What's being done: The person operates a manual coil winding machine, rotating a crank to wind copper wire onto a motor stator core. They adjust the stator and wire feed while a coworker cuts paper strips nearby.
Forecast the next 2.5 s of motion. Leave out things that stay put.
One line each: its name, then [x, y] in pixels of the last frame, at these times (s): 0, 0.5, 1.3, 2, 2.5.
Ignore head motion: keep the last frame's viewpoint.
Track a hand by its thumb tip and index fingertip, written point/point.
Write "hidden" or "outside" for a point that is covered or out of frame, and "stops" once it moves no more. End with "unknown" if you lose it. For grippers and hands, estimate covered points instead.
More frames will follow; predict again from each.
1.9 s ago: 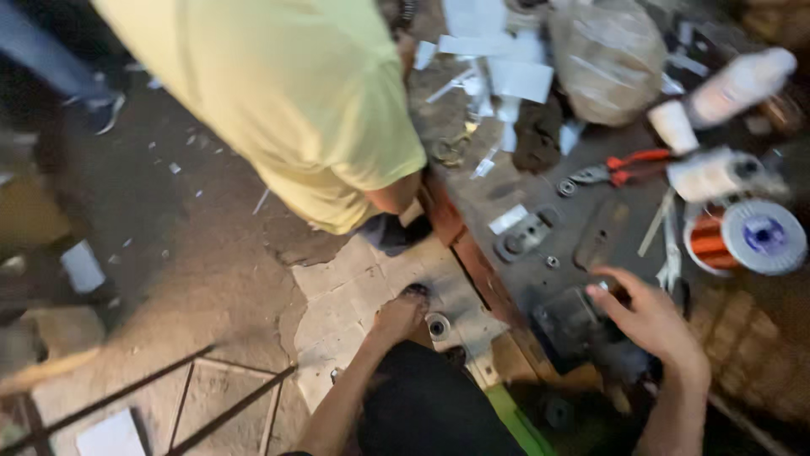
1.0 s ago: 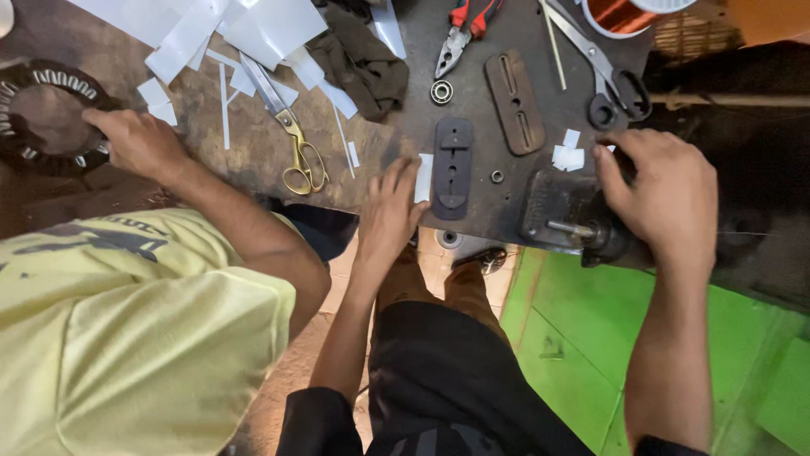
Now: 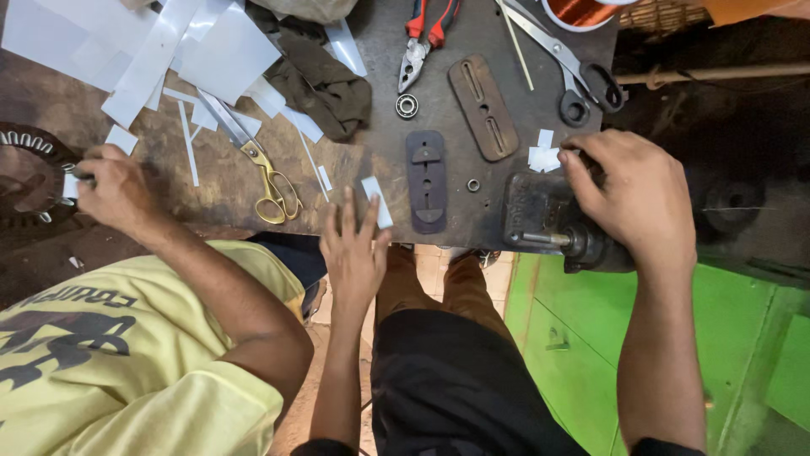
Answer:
white rectangular paper strip: [376, 203] [335, 180] stops
brown slotted oblong plate: [482, 108] [482, 108] [477, 117] [473, 135] [473, 135]
left hand: [387, 230]/[373, 193] [470, 201]/[473, 182] [498, 146]/[494, 110] [547, 351]/[521, 356] outside
right hand: [565, 159]/[574, 146] [561, 163]/[570, 151] [563, 177]/[568, 166] [546, 196]/[548, 183] [508, 269]/[500, 238]

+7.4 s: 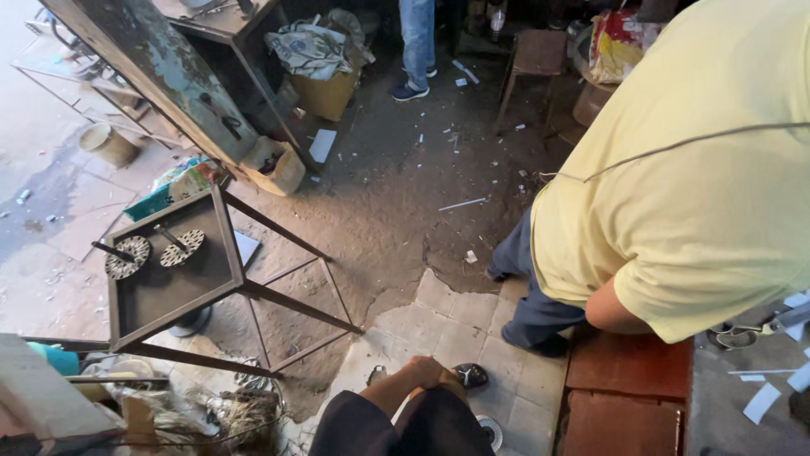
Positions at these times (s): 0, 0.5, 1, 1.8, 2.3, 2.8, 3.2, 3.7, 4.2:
dark oblong coil former plate: hidden hidden [732, 454] outside outside outside outside outside outside
left hand: [439, 379]/[435, 376] [434, 378]/[432, 374] [467, 385]/[464, 379] outside outside outside outside outside outside

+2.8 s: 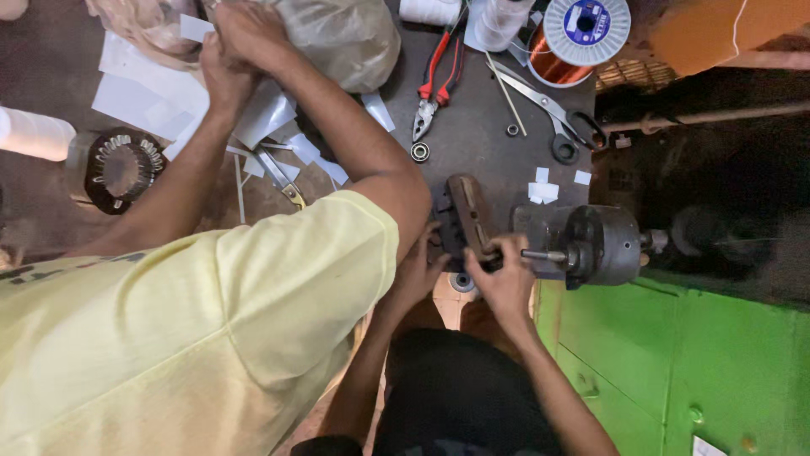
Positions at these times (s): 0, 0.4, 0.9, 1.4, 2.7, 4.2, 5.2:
dark oblong coil former plate: [447, 228] [446, 232] [471, 272] [497, 314] [557, 251] [568, 240] [558, 237]
brown slotted oblong plate: [473, 220] [464, 229] [464, 236] [487, 310] [532, 250] [542, 240] [531, 238]
small metal nut: [511, 129] [511, 129] [511, 129] [511, 129] [511, 129] [519, 235] [525, 239]
left hand: [447, 256]/[432, 226] [453, 234]/[440, 232] [451, 243]/[439, 227] [480, 308]/[471, 289] [519, 229]/[552, 223] [513, 246]/[516, 227] [491, 224]/[512, 245]
right hand: [467, 250]/[489, 247] [456, 273]/[486, 252] [473, 245]/[485, 227] [494, 319]/[496, 302] [509, 262]/[557, 261] [524, 247]/[567, 252] [527, 245]/[572, 248]

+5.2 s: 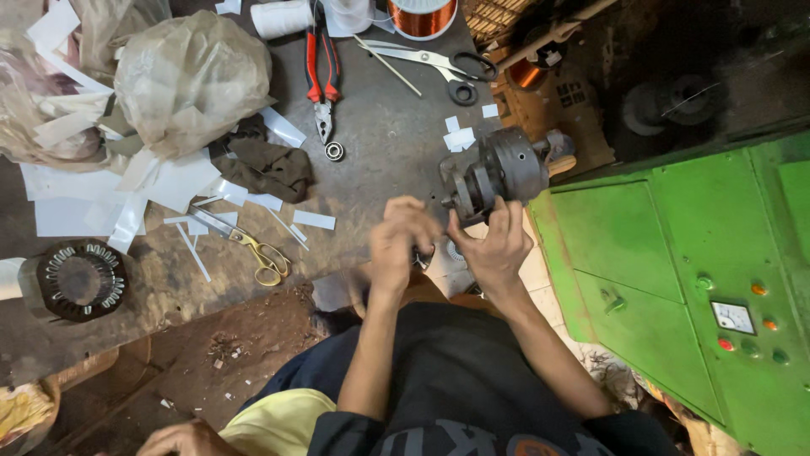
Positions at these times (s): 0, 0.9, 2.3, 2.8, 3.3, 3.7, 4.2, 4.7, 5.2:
dark oblong coil former plate: [482, 187] [481, 186] [468, 175] [475, 182] [477, 165] [477, 165] [477, 165] [476, 172] [469, 171]
brown slotted oblong plate: [463, 195] [460, 192] [445, 184] [454, 186] [456, 173] [456, 173] [456, 173] [459, 180] [456, 171]
small metal nut: [448, 203] [442, 196] [433, 186] [440, 189] [437, 178] [437, 173] [448, 188] hidden hidden
winding machine crank with wooden handle: [557, 153] [557, 153] hidden hidden [551, 138] [553, 129] [562, 144] [557, 140] [555, 137]
left hand: [396, 206]/[427, 217] [433, 196]/[433, 185] [430, 189]/[427, 182] [436, 187]/[433, 182] [437, 181]/[435, 175] [440, 175]/[439, 173] [443, 181]/[442, 180] [440, 182]/[446, 160] [437, 184]/[445, 165]
right hand: [454, 207]/[493, 195] [452, 207]/[494, 188] [448, 220]/[437, 159] [464, 219]/[453, 152] [545, 175]/[545, 157] [547, 166]/[548, 155] [541, 152]/[536, 141] [540, 143]/[533, 134] [548, 164]/[558, 125]

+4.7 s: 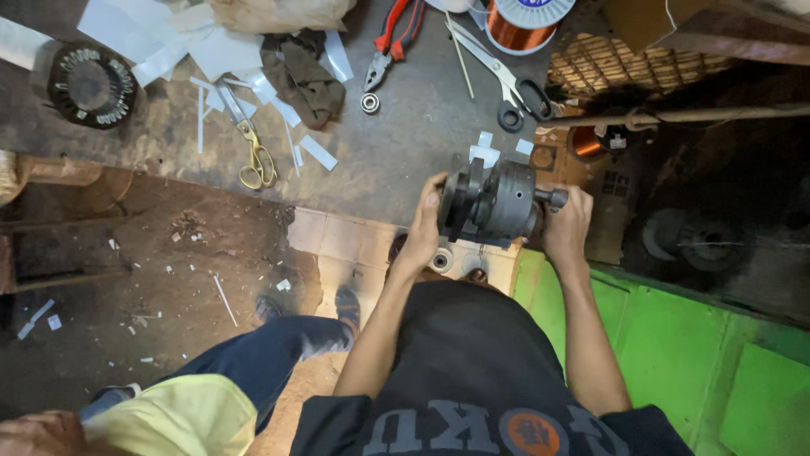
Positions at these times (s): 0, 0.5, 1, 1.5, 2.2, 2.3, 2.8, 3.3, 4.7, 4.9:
dark oblong coil former plate: [470, 194] [466, 190] [465, 195] [467, 197] [479, 197] [479, 197] [479, 197] [479, 197] [466, 152] [463, 150]
brown slotted oblong plate: [449, 194] [451, 185] [455, 197] [460, 203] [461, 194] [461, 194] [461, 194] [461, 194] [449, 147] [447, 144]
winding machine crank with wooden handle: [556, 201] [555, 198] [553, 205] [545, 204] [578, 189] [578, 189] [563, 187] [556, 157] [564, 153] [561, 148]
left hand: [434, 188]/[450, 171] [431, 188]/[449, 174] [432, 190]/[448, 173] [429, 198]/[448, 180] [542, 328]/[565, 297] [527, 323]/[543, 299] [400, 241]/[415, 242] [406, 228]/[417, 236] [431, 140]/[447, 139] [429, 141]/[442, 139]
right hand: [541, 196]/[539, 186] [538, 219]/[563, 189] [546, 216]/[579, 201] [540, 221]/[540, 219] [555, 325]/[557, 315] [549, 321]/[549, 309] [555, 201]/[556, 182] [567, 147]/[570, 127] [564, 155]/[588, 142] [564, 154]/[581, 151]

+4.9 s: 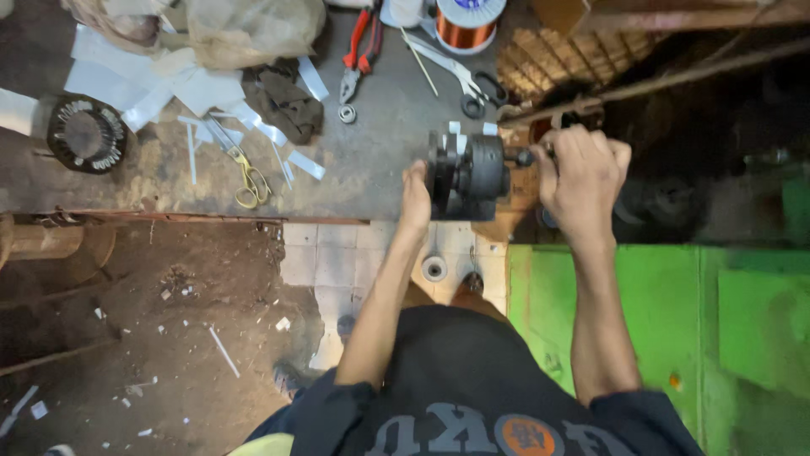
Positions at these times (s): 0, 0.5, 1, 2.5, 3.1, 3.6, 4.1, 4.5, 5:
dark oblong coil former plate: [447, 171] [455, 177] [461, 190] stops
brown slotted oblong plate: [432, 168] [437, 175] [444, 190] stops
winding machine crank with wooden handle: [532, 155] [542, 163] [567, 171] [549, 199] [536, 206] [544, 186] [550, 186] [549, 185] [542, 183]
left hand: [416, 171]/[427, 168] [423, 174]/[438, 171] [412, 279]/[412, 274] [447, 317]/[440, 309] [444, 306]/[438, 301] [446, 288]/[441, 283] [448, 270]/[434, 250] [451, 255]/[436, 238] [444, 262]/[439, 240]
right hand: [534, 157]/[548, 152] [516, 141]/[508, 87] [471, 300]/[465, 270] [561, 238]/[559, 211] [540, 243]/[545, 230] [540, 202]/[533, 186] [547, 197]/[529, 174] [539, 202]/[527, 182] [533, 198]/[524, 183]

